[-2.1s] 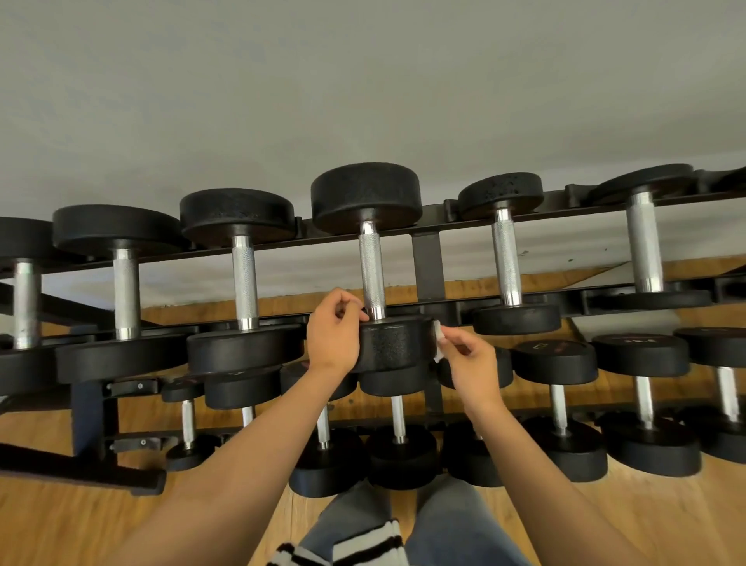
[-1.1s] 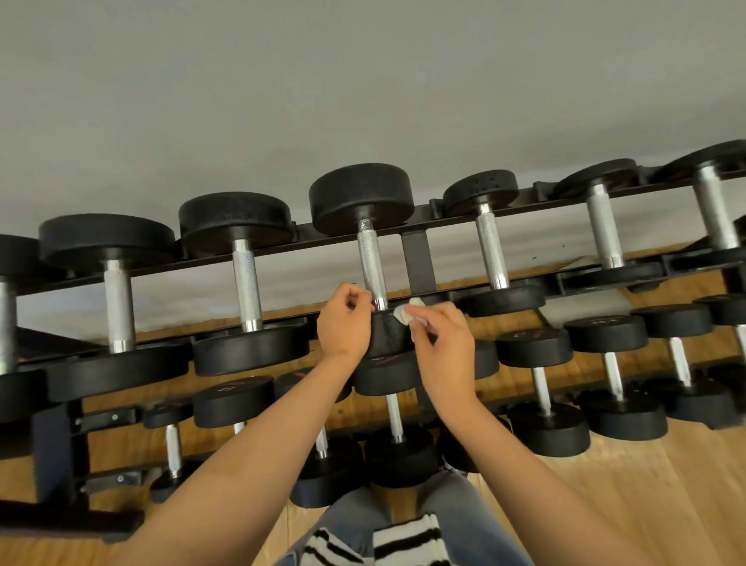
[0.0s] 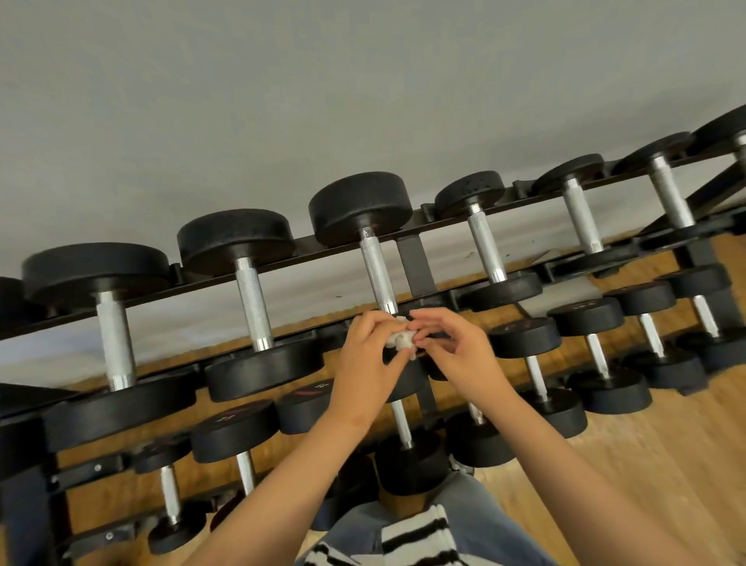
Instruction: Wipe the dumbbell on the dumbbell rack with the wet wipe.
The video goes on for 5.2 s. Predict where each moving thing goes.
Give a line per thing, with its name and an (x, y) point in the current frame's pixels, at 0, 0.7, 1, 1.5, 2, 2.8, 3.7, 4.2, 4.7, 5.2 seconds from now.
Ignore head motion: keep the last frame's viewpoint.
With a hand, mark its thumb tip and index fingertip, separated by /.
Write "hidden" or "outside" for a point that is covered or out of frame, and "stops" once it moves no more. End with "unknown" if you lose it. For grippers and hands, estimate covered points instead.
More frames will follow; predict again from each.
white wet wipe: (402, 340) (402, 332) (395, 344) (368, 336) (350, 338) (342, 351) (349, 351) (356, 360) (377, 345) (344, 345)
left hand: (414, 347)/(407, 325) (397, 340)/(398, 327) (391, 354)/(394, 339) (367, 346)/(369, 333) (351, 345)/(351, 331) (344, 358)/(338, 338) (351, 358)/(348, 337) (361, 369)/(347, 348) (383, 359)/(380, 337) (345, 355)/(342, 337)
right hand: (424, 341)/(411, 313) (417, 345)/(408, 304) (415, 345)/(406, 305) (406, 359)/(405, 306) stops

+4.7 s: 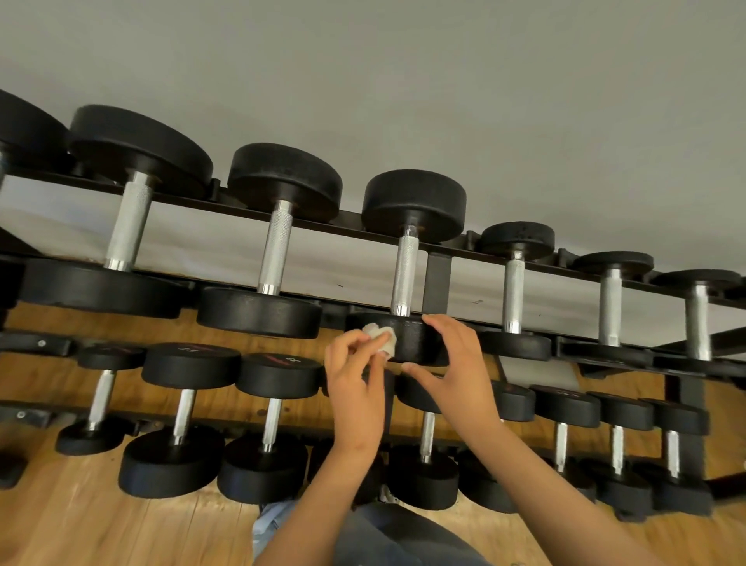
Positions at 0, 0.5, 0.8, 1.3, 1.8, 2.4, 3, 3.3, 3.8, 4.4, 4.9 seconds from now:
white wet wipe: (380, 338) (342, 327) (342, 326) (341, 329) (372, 335) (484, 338) (549, 342) (539, 343) (533, 350) (528, 339) (531, 349)
left hand: (380, 354)/(387, 332) (339, 336)/(343, 319) (341, 334)/(347, 321) (338, 336)/(339, 322) (373, 365)/(381, 341) (484, 341)/(504, 329) (553, 353)/(565, 346) (539, 357)/(549, 339) (530, 355)/(515, 322) (470, 322)/(444, 316) (476, 325)/(444, 326)
right hand: (401, 364)/(421, 315) (404, 364)/(422, 314) (404, 364)/(422, 313) (402, 364)/(421, 313) (401, 363)/(423, 314) (479, 358)/(489, 320) (543, 359)/(550, 340) (531, 363)/(540, 353) (533, 367)/(534, 352) (532, 347)/(532, 337) (535, 360)/(535, 351)

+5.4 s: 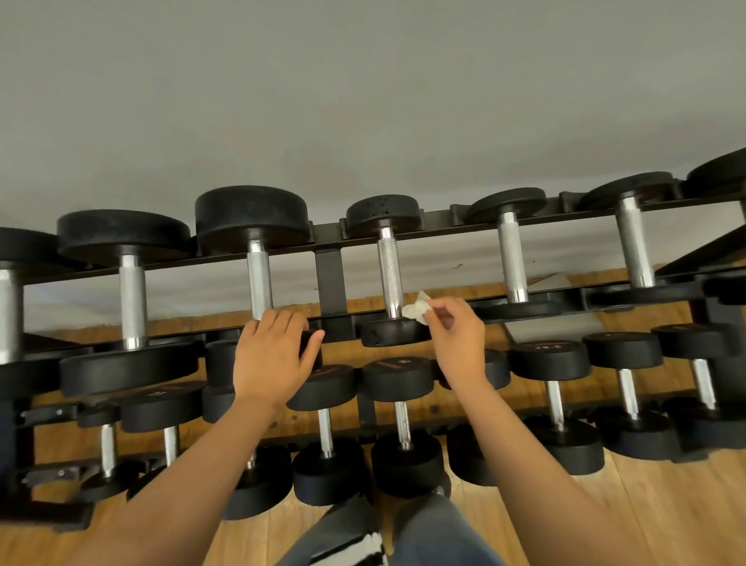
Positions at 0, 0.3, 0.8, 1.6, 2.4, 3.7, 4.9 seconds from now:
white wet wipe: (416, 308) (425, 325) (435, 321) (431, 310) (427, 311) (410, 324) (384, 341)
left hand: (318, 329)/(299, 334) (318, 331)/(298, 334) (318, 332)/(298, 334) (322, 333)/(298, 333) (322, 333)/(298, 333) (321, 333)/(298, 332) (383, 347)/(393, 330)
right hand: (426, 312)/(422, 303) (431, 331)/(427, 321) (433, 333)/(432, 329) (442, 328)/(434, 310) (442, 325)/(430, 307) (412, 337)/(406, 321) (387, 345)/(386, 318)

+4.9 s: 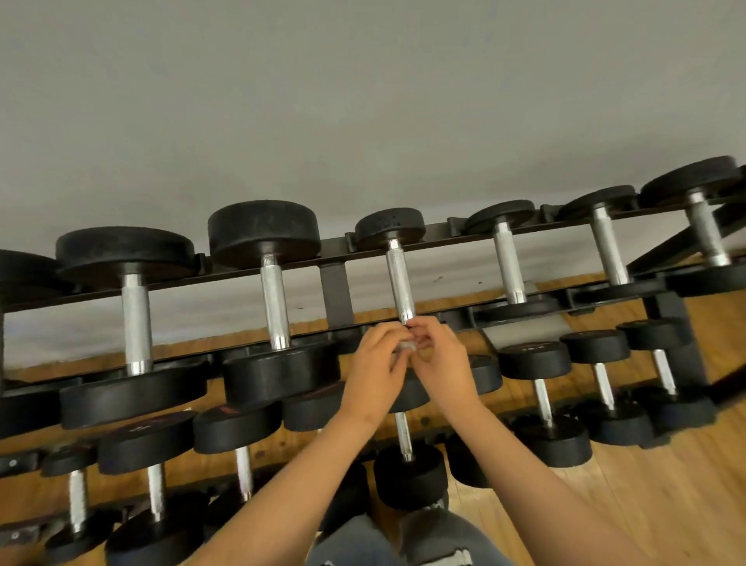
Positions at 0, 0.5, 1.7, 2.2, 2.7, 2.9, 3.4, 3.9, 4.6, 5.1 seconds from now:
white wet wipe: (406, 345) (410, 348) (372, 333) (374, 335) (377, 343) (380, 345) (404, 330) (400, 307) (401, 313) (403, 313)
left hand: (406, 351)/(414, 334) (409, 354)/(413, 338) (371, 344)/(368, 327) (374, 347)/(372, 329) (375, 354)/(372, 337) (377, 351)/(371, 332) (400, 332)/(399, 319) (396, 313)/(399, 306) (402, 319)/(399, 320) (402, 314)/(397, 314)
right hand: (408, 349)/(406, 323) (415, 355)/(409, 333) (418, 350)/(408, 320) (418, 350)/(408, 321) (419, 349)/(408, 321) (419, 349)/(410, 321) (418, 349)/(411, 320) (421, 339)/(425, 305) (410, 324)/(419, 307) (416, 325)/(419, 311)

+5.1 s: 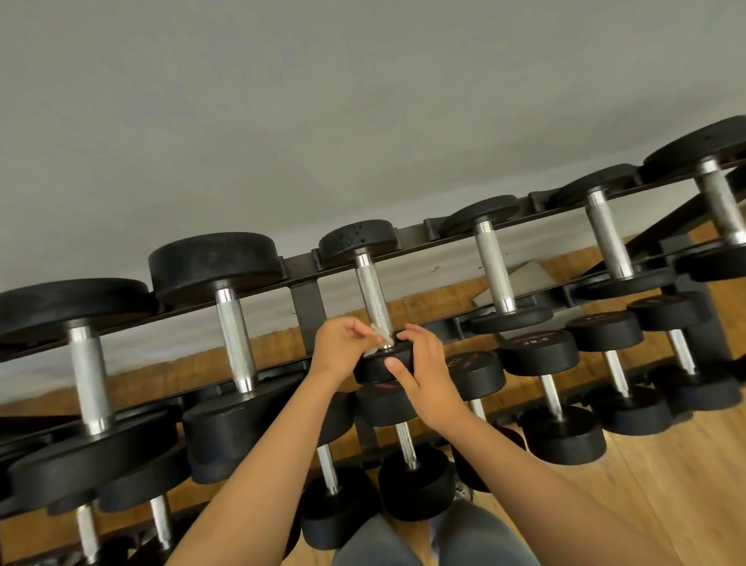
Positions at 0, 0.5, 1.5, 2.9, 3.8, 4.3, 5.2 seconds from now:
white wet wipe: (380, 336) (370, 316) (377, 314) (358, 278) (353, 271) (359, 267) (359, 273)
left hand: (379, 337)/(373, 338) (375, 317)/(367, 319) (379, 307)/(368, 308) (361, 271)/(359, 267) (352, 264)/(337, 263) (360, 264)/(351, 261) (355, 269)/(351, 270)

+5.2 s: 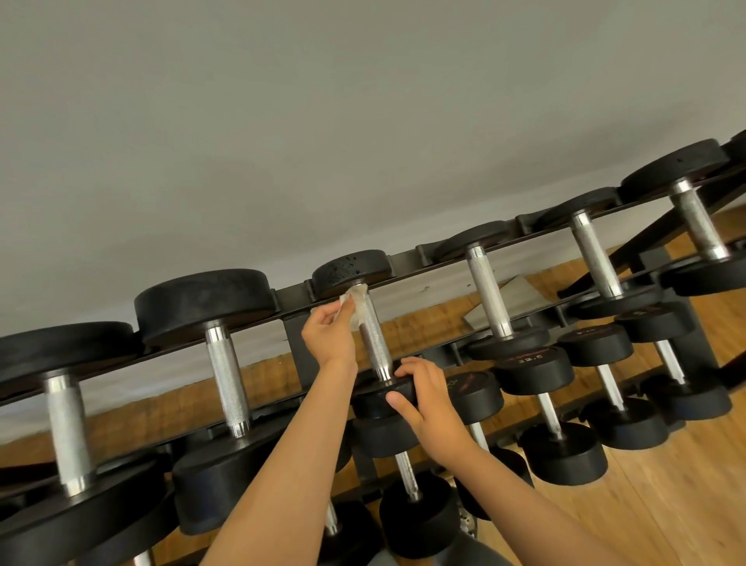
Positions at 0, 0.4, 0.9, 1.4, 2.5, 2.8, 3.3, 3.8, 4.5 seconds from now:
white wet wipe: (354, 303) (353, 306) (366, 301) (360, 304) (361, 301) (362, 319) (367, 326) (372, 353) (372, 365)
left hand: (350, 300)/(346, 300) (350, 300)/(345, 306) (367, 289)/(355, 301) (358, 293)/(352, 300) (356, 293)/(345, 295) (359, 315)/(352, 316) (369, 324)/(355, 326) (377, 357)/(363, 356) (375, 373)/(360, 370)
right hand: (387, 391)/(391, 369) (388, 391)/(392, 370) (387, 391)/(393, 370) (394, 369)/(392, 376) (403, 367)/(394, 377) (403, 368)/(395, 377) (403, 367)/(395, 378) (402, 368)/(395, 378) (398, 378)/(401, 358)

